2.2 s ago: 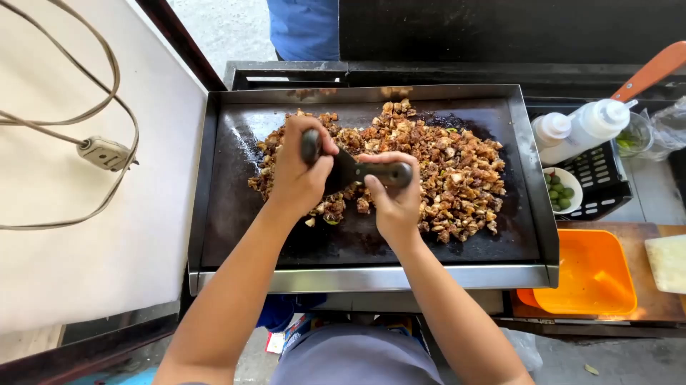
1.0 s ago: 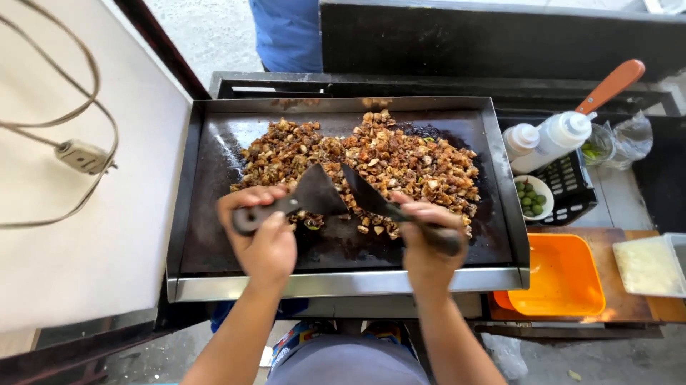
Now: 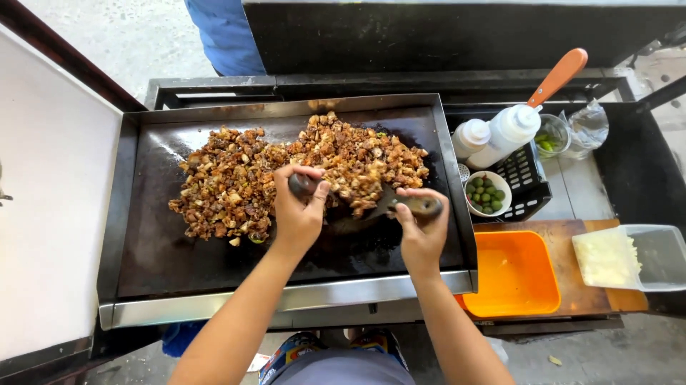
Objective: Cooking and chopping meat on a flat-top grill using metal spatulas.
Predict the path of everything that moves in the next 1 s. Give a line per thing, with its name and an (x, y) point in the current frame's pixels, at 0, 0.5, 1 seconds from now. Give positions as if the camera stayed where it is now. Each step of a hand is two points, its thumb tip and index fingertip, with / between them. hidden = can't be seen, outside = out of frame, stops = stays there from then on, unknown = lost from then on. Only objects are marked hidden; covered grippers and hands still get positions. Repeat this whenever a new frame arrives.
metal spatula with black handle: (313, 190) (313, 169) (279, 196)
metal spatula with gray-green handle: (397, 203) (378, 173) (346, 205)
pile of chopped meat: (305, 176) (282, 184) (304, 189)
left hand: (328, 180)/(310, 174) (329, 169)/(325, 158) (288, 196)/(284, 186)
right hand: (398, 201)/(420, 194) (377, 173)/(391, 158) (352, 210)/(369, 198)

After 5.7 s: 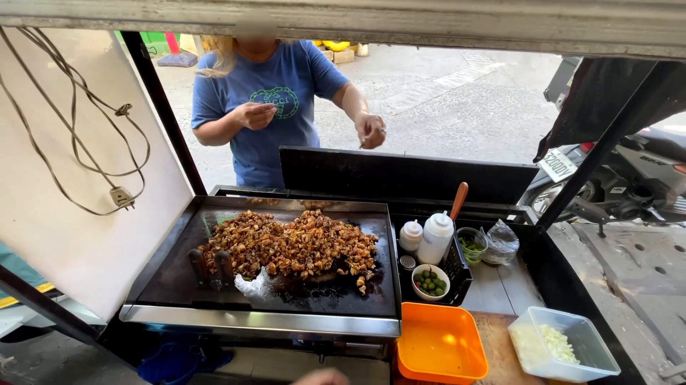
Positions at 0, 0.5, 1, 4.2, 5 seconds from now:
coins: hidden (363, 204) (349, 230) hidden hidden

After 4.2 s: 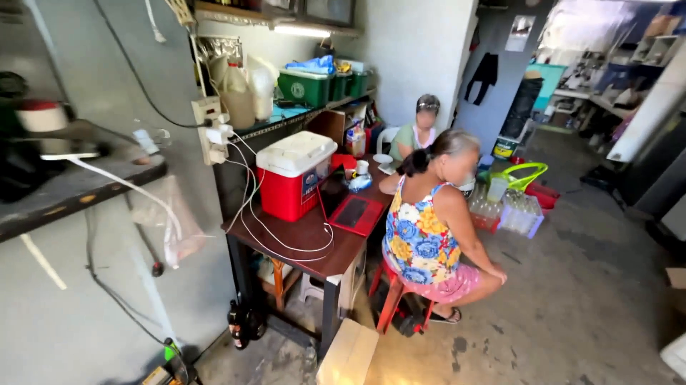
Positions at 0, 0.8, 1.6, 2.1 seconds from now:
white cooler lid: (297, 151) (297, 151) (291, 117) (295, 115)
small plastic bag of ice: hidden hidden (284, 187) (292, 203)

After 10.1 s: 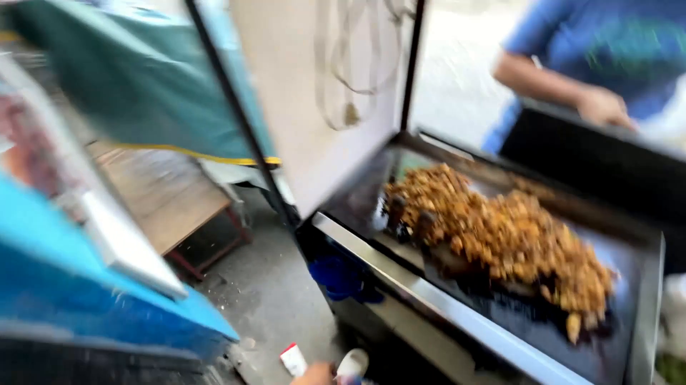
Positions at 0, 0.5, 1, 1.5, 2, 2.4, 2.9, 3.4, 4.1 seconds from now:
metal spatula with black handle: (394, 214) (394, 214) (416, 221) (442, 248) (486, 233) (495, 249) (337, 205) (412, 214) (498, 213)
metal spatula with gray-green handle: (423, 232) (423, 232) (427, 237) outside outside (622, 358) (565, 357) (568, 347) (545, 325)
pile of chopped meat: (502, 237) (502, 237) (502, 237) (502, 237) (502, 237) (502, 237) (502, 237) (517, 240) (536, 251)
left hand: outside (378, 234)/(385, 223) (416, 232)/(424, 221) (413, 234)/(406, 219) (454, 236)/(443, 222) (464, 258)/(464, 247) (312, 200)/(303, 182) (392, 206)/(382, 190) (489, 202)/(500, 186)

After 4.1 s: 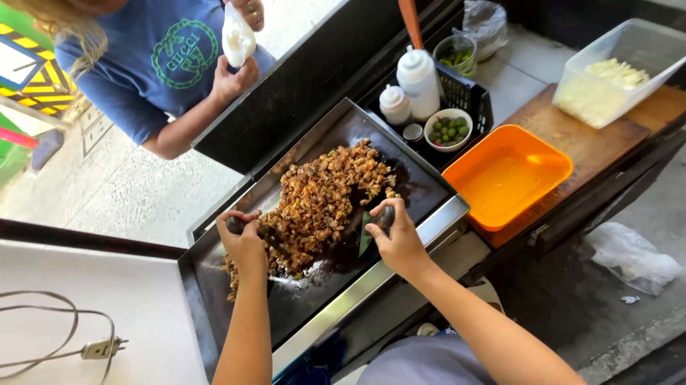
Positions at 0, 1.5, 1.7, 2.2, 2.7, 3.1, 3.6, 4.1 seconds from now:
metal spatula with black handle: (260, 235) (252, 318) (261, 312) (286, 264) (293, 263) (298, 240) (307, 223) (326, 214)
metal spatula with gray-green handle: (374, 226) (406, 221) (388, 220) (341, 214) (350, 208) (363, 196) (373, 184) (397, 177)
pile of chopped meat: (313, 205) (300, 216) (300, 216) (301, 214) (293, 214) (297, 205) (303, 198) (317, 192)
left hand: (258, 227)/(242, 217) (219, 335)/(202, 340) (242, 326)/(218, 333) (266, 268)/(250, 273) (271, 271)/(256, 275) (277, 245)/(262, 246) (286, 230)/(270, 228) (306, 220)/(289, 217)
right hand: (370, 227)/(380, 213) (417, 219)/(432, 210) (395, 222)/(410, 207) (339, 208)/(343, 193) (355, 195)/(359, 179) (371, 184)/(378, 170) (381, 176)/(391, 162) (403, 171)/(416, 157)

